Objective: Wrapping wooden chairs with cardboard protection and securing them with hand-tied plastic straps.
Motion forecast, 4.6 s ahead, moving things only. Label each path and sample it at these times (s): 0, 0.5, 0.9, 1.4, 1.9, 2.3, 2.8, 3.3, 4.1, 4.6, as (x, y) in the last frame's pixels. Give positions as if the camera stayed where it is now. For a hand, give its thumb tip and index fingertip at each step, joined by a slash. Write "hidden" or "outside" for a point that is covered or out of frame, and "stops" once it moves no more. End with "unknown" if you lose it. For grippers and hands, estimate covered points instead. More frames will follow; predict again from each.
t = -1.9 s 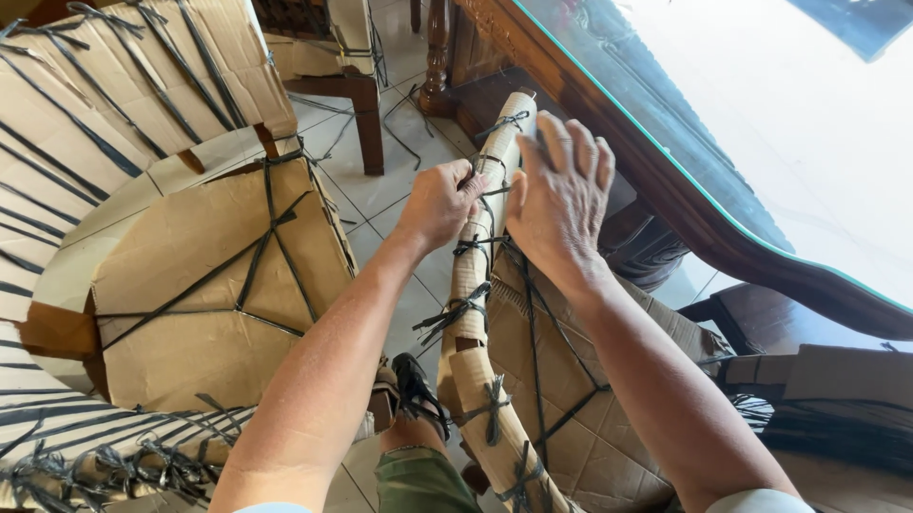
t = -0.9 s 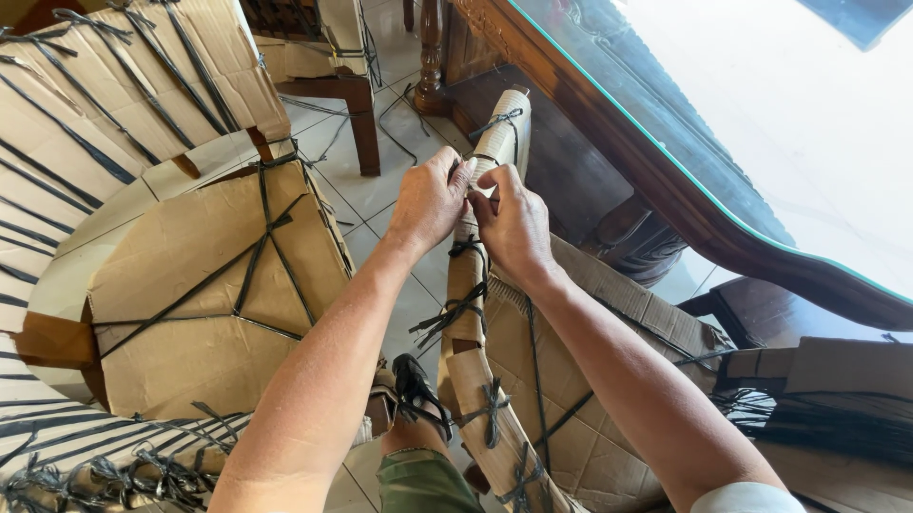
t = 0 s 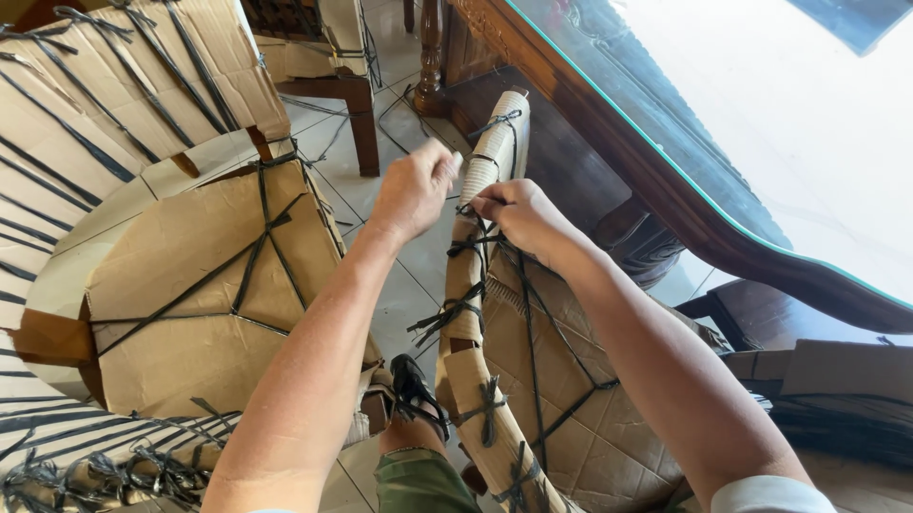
short black plastic strap: (469, 209) (481, 199) (479, 199) (490, 204) (481, 170) (476, 191) (478, 185) (472, 190) (478, 192) (480, 198)
left hand: (459, 159)/(452, 175) (465, 199)/(464, 199) (456, 195)/(452, 203) (473, 181)/(475, 194) (486, 201)/(485, 199) (478, 182)/(476, 187) (468, 190)/(456, 162) (461, 194)/(456, 163) (471, 201)/(473, 200) (457, 200)/(468, 202)
right hand: (476, 205)/(472, 209) (478, 187)/(478, 198) (493, 195)/(494, 201) (533, 209)/(529, 225) (518, 155)/(493, 160) (493, 194)/(485, 193) (481, 181)/(487, 181) (471, 196)/(466, 187) (480, 189)/(480, 194) (476, 191)/(483, 193)

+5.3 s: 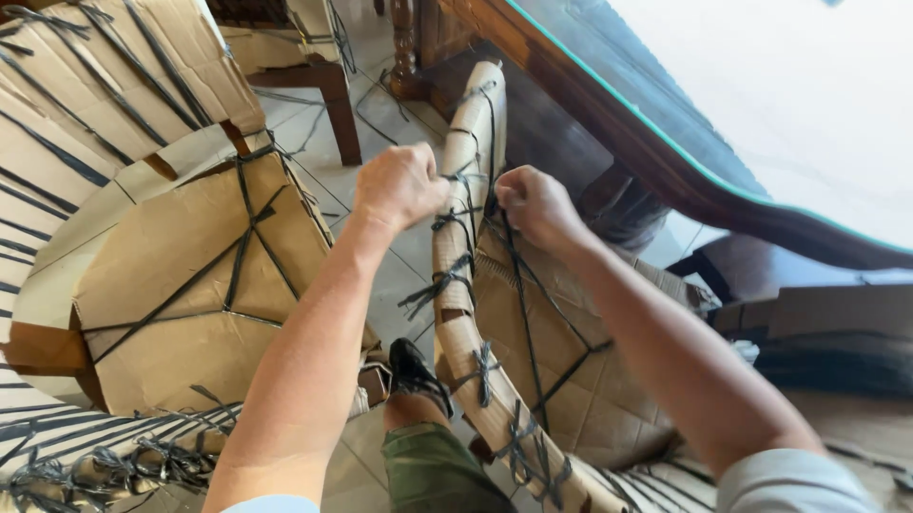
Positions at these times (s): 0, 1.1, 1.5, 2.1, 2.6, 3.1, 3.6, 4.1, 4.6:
short black plastic strap: (465, 178) (488, 207) stops
bundle of black plastic straps: (827, 368) (827, 368) (827, 368) (827, 368) (827, 368) (827, 368) (827, 368) (855, 332) (841, 319)
left hand: (435, 186)/(429, 183) (443, 174)/(462, 156) (438, 179)/(466, 148) (426, 172)/(437, 136) (428, 163)/(428, 134) (621, 172)/(602, 139) (779, 361)/(763, 314) (730, 360)/(732, 320) (718, 359)/(726, 318)
right hand: (497, 195)/(499, 190) (639, 377)/(648, 380) (622, 399)/(624, 400) (602, 395)/(608, 390) (627, 380)/(629, 373) outside outside outside outside

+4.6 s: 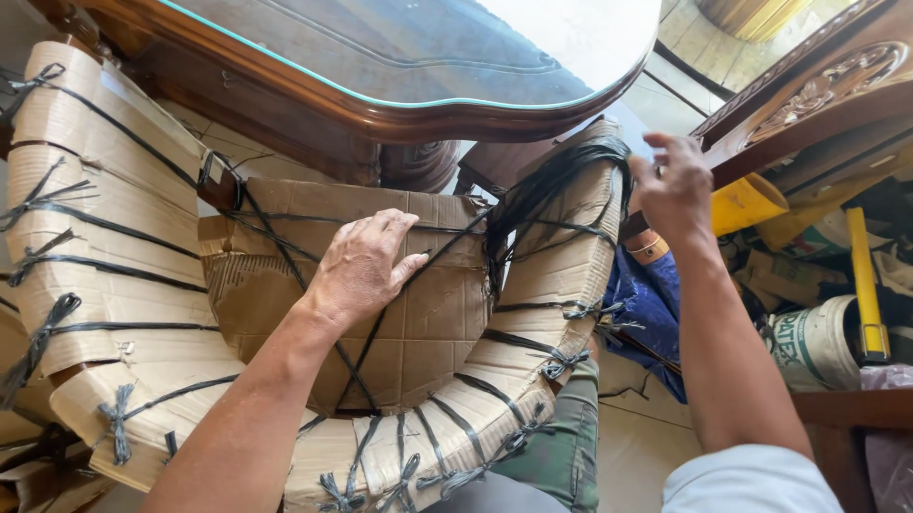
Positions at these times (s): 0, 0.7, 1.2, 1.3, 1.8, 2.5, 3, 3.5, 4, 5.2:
long black plastic strap: (564, 225) (577, 224) (397, 214) (371, 185) (306, 160) (280, 163) (347, 170) (379, 218) (374, 212) (394, 214)
left hand: (419, 259)/(415, 218) (428, 273)/(429, 234) (386, 210)/(394, 214) (343, 176)/(353, 215) (142, 144)/(183, 161) (106, 172)/(137, 180) (208, 161)/(151, 159) (379, 213)/(381, 217) (378, 206)/(381, 223) (402, 227)/(408, 228)
right hand: (631, 164)/(644, 141) (620, 229)/(621, 237) (401, 202)/(406, 200) (389, 172)/(392, 181) (422, 169)/(418, 188) (459, 143)/(456, 168) (440, 154)/(451, 175) (394, 202)/(400, 207) (394, 185)/(376, 183) (445, 146)/(422, 169)

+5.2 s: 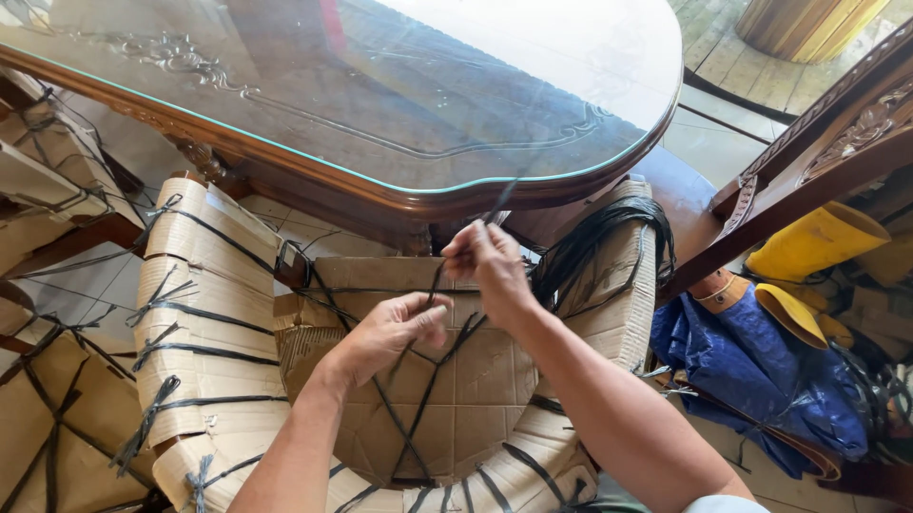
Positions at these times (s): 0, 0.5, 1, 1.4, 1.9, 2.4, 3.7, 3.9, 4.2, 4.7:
long black plastic strap: (435, 285) (366, 314) (361, 287) (381, 285) (419, 268) (442, 265) (344, 287) (368, 313) (419, 282) (437, 267)
left hand: (440, 303)/(447, 300) (325, 259)/(345, 260) (258, 269)/(273, 266) (343, 265)/(287, 251) (406, 270)/(410, 285) (425, 289)/(428, 299) (235, 260)/(198, 272) (335, 253)/(316, 246) (431, 278)/(425, 292) (403, 282)/(398, 288)
right hand: (476, 222)/(456, 245) (397, 318)/(394, 307) (421, 275)/(424, 296) (421, 282)/(425, 285) (438, 259)/(438, 259) (483, 214)/(474, 260) (436, 258)/(443, 271) (416, 295)/(420, 297) (422, 293)/(424, 293) (500, 275)/(508, 270)

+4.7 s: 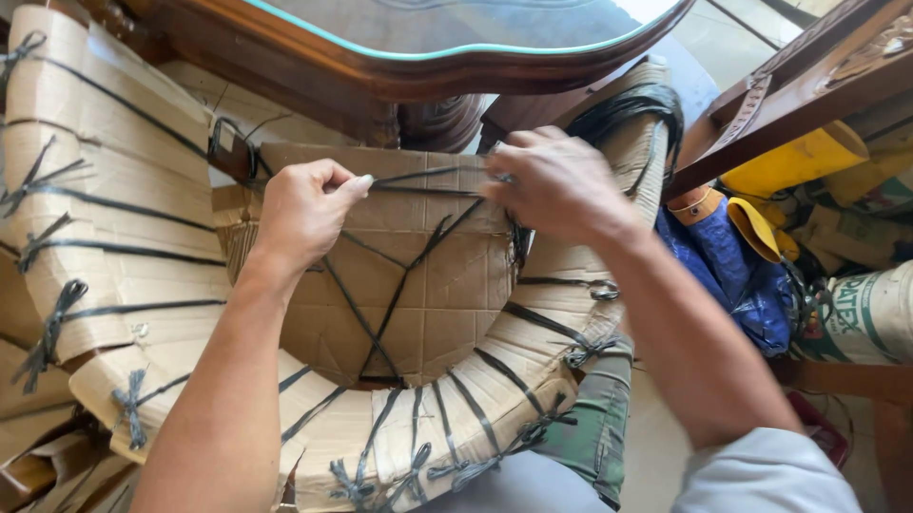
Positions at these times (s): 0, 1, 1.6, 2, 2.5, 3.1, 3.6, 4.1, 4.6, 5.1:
long black plastic strap: (414, 175) (395, 188) (421, 239) (447, 277) (377, 269) (467, 331) (498, 326) (575, 349) (621, 372) (632, 342)
left hand: (371, 191)/(365, 198) (372, 195)/(364, 207) (384, 249)/(382, 251) (424, 280)/(420, 282) (467, 278)/(456, 277) (438, 307)/(432, 308) (461, 304)/(439, 316) (584, 296)/(580, 327) (615, 387)/(633, 374) (623, 348)/(626, 351)
right hand: (490, 190)/(499, 183) (672, 78)/(677, 91) (646, 283)/(633, 280) (558, 318)/(555, 310) (506, 294)/(510, 264) (485, 342)/(482, 344) (549, 379)/(540, 394) (638, 400)/(628, 426) (628, 375)/(628, 375) (627, 352)/(650, 327)

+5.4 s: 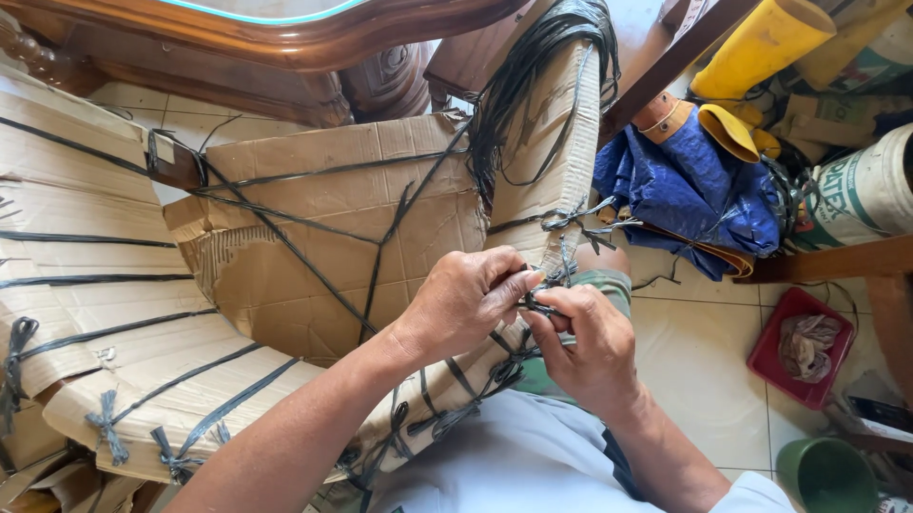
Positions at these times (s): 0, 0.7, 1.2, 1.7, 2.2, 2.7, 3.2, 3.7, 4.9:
long black plastic strap: (534, 301) (531, 297) (529, 306) (548, 321) (565, 321) (571, 319) (558, 324) (581, 296) (546, 283)
left hand: (535, 281)/(531, 294) (529, 303)/(514, 294) (505, 308)/(481, 314) (520, 315)/(506, 328) (541, 318)/(540, 315) (540, 324)/(551, 315) (547, 328)/(554, 314) (557, 329)/(553, 322) (533, 310)/(535, 244)
right hand: (525, 305)/(533, 290) (540, 296)/(529, 305) (552, 308)/(550, 312) (572, 335)/(573, 355) (598, 345)/(587, 353) (605, 336)/(595, 350) (583, 345)/(573, 357) (590, 316)/(587, 308) (556, 297)/(550, 288)

